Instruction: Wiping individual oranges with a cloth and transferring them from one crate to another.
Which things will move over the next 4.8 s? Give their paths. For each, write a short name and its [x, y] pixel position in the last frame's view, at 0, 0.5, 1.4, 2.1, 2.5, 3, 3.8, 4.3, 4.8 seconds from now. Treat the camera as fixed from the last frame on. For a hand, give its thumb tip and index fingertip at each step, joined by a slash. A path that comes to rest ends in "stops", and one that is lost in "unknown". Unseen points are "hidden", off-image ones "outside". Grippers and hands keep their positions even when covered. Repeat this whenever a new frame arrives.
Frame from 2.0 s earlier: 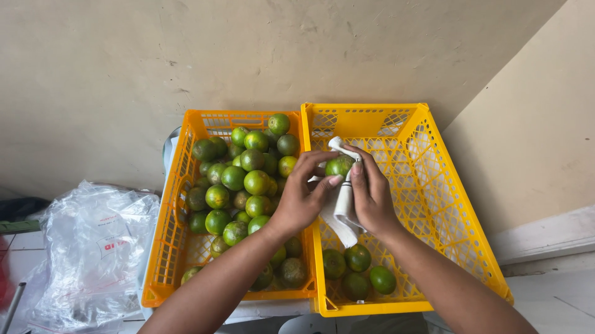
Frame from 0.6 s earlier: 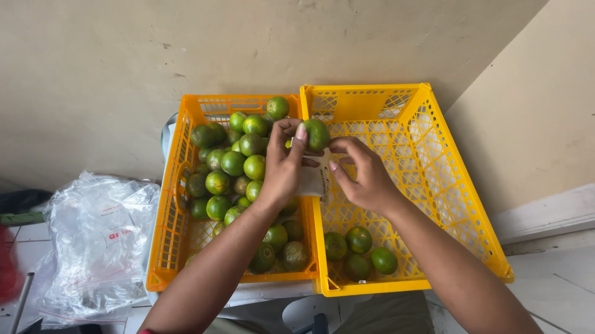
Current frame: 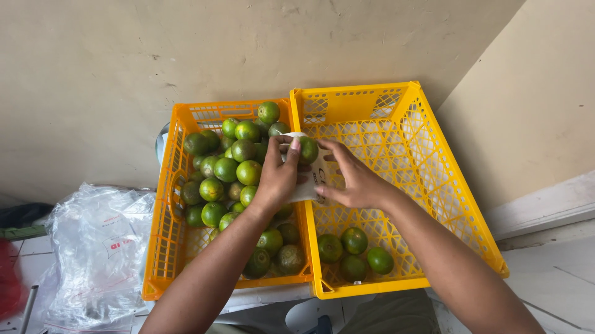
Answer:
white printed cloth: [310, 178] [298, 176] [303, 158] stops
green orange: [306, 150] [282, 136] [307, 146] [354, 175] [389, 220] [407, 256] [412, 254] stops
dark green orange: [354, 240] [354, 240] [354, 240] [354, 240] [354, 240] [354, 240] [349, 248] [350, 242] [369, 238]
dark green orange: [329, 248] [329, 248] [329, 248] [329, 248] [329, 248] [329, 248] [331, 254] [333, 268] [333, 268]
left hand: [294, 142]/[294, 142] [271, 130]/[272, 129] [292, 138]/[297, 138] [344, 179]/[339, 170] [348, 210]/[352, 201] [351, 213]/[354, 203] stops
right hand: [319, 189]/[320, 141] [310, 185]/[298, 171] [321, 165]/[325, 133] [353, 180]/[351, 160] [381, 222]/[381, 212] [398, 257]/[396, 247] [346, 272]/[336, 247] [353, 259]/[332, 239] [360, 245]/[349, 225]

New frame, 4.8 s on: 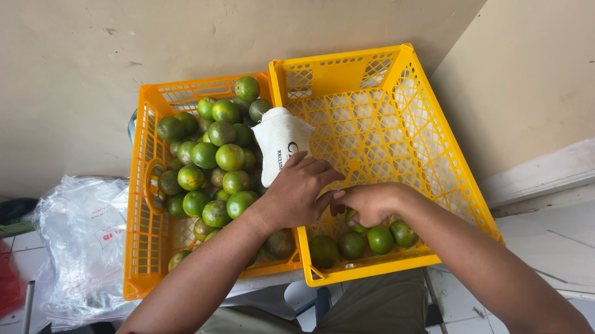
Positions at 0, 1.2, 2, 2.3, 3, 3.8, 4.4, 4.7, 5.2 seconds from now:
white printed cloth: [281, 141] [281, 141] [281, 141] [281, 141] [273, 122] [309, 150] [304, 151] [282, 142] [292, 158]
yellow-green orange: [230, 157] [230, 157] [230, 157] [230, 157] [227, 154] [284, 136] [282, 133] [277, 137] [280, 120]
dark green orange: [357, 220] [436, 231] stops
left hand: [339, 192]/[339, 179] [337, 192]/[337, 177] [334, 189]/[335, 184] [322, 177]/[329, 173] [241, 167]/[235, 150] [265, 121]/[287, 119] [261, 124]/[279, 116] [250, 122]/[282, 120] [289, 133]/[278, 101]
right hand: [349, 226]/[338, 205] [374, 212]/[368, 221] [358, 203]/[360, 204] [345, 172]/[339, 168] [291, 135]/[295, 138] [311, 108]/[311, 127] [317, 122]/[293, 113] [288, 147]/[281, 108] [299, 132]/[292, 93]

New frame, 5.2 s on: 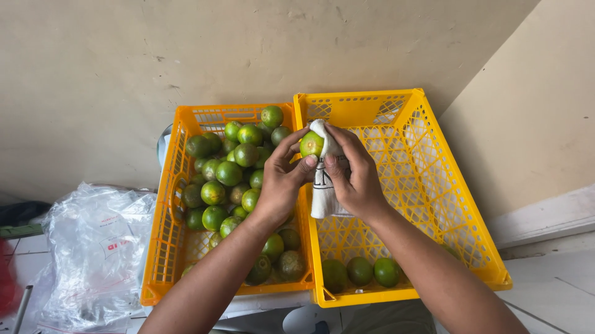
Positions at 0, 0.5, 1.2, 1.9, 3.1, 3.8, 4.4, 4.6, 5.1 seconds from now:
yellow-green orange: [312, 145] [311, 143] [323, 154] [314, 147] [323, 151] [313, 148] [321, 157] [320, 148] [317, 145]
left hand: [316, 156]/[308, 128] [311, 153]/[306, 125] [326, 165]/[322, 132] [304, 154]/[307, 137] [320, 163]/[320, 136] [302, 149]/[307, 137] [325, 163]/[330, 148] [313, 154]/[314, 142] [308, 156]/[316, 138]
right hand: [328, 156]/[325, 123] [329, 155]/[326, 124] [344, 153]/[329, 130] [325, 154]/[319, 127] [341, 151]/[326, 131] [324, 157]/[313, 133] [343, 149]/[324, 129] [333, 155]/[325, 131] [327, 157]/[321, 129]

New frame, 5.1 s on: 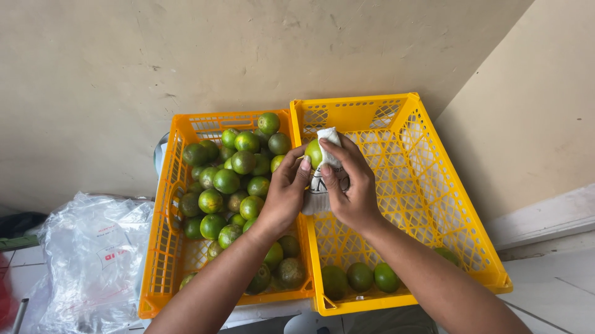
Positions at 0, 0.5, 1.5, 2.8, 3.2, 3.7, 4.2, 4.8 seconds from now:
white printed cloth: [321, 178] [319, 180] [322, 182] [319, 179] [318, 184] [322, 177] [320, 183] [330, 189]
yellow-green orange: [315, 153] [314, 153] [320, 155] [315, 153] [314, 154] [316, 149] [317, 154] [325, 161]
left hand: [306, 163]/[314, 145] [299, 156]/[311, 142] [317, 167]/[318, 139] [305, 158]/[316, 142] [301, 156]/[305, 145] [308, 160]/[315, 142] [313, 162]/[316, 135] [321, 173]/[327, 145]
right hand: [326, 165]/[318, 137] [325, 167]/[320, 139] [331, 164]/[324, 138] [332, 167]/[324, 140] [328, 167]/[323, 139] [324, 167]/[328, 132] [329, 166]/[326, 138] [349, 154]/[327, 135]

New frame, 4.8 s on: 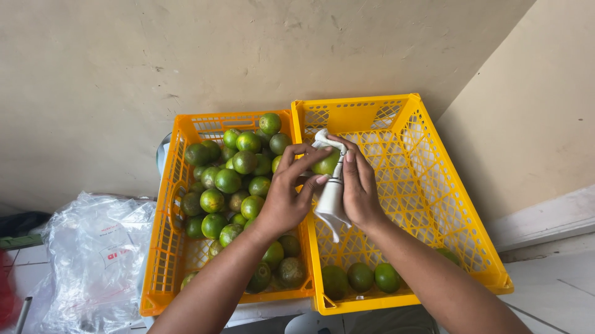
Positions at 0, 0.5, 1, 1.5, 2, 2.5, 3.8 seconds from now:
white printed cloth: [331, 189] [333, 190] [324, 190] [321, 180] [321, 186] [323, 186] [323, 181]
yellow-green orange: [325, 161] [322, 164] [317, 155] stops
left hand: [322, 173]/[328, 146] [325, 174]/[329, 149] [318, 165]/[301, 132] [299, 156]/[303, 140] [300, 154]/[311, 146] [305, 156]/[317, 147] [315, 164]/[314, 136]
right hand: [350, 154]/[328, 136] [348, 155]/[327, 137] [335, 161]/[326, 135] [322, 166]/[323, 135] [319, 168]/[327, 139] [328, 163]/[331, 139] [321, 168]/[325, 134]

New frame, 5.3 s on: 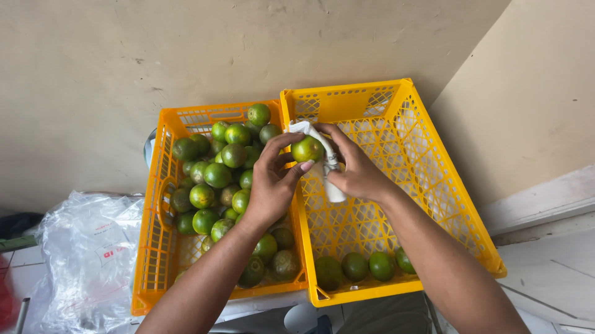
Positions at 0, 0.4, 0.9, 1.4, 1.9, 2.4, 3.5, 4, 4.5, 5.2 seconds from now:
white printed cloth: [329, 162] [338, 172] [338, 157] [325, 150] [311, 160] [310, 162] [312, 173] [313, 176] [317, 186] [313, 183]
left hand: [308, 161]/[302, 137] [306, 160]/[300, 136] [306, 164]/[300, 136] [297, 153]/[294, 126] [304, 160]/[296, 130] [297, 154]/[297, 133] [303, 157]/[306, 133] [306, 159]/[304, 131] [306, 161]/[311, 140] [293, 153]/[298, 131]
right hand: [336, 173]/[310, 131] [332, 157]/[331, 138] [344, 136]/[347, 148] [348, 133]/[326, 143] [314, 158]/[305, 126] [317, 154]/[307, 121] [313, 157]/[305, 124] [312, 162]/[309, 125] [320, 155]/[309, 124] [304, 166]/[308, 124]

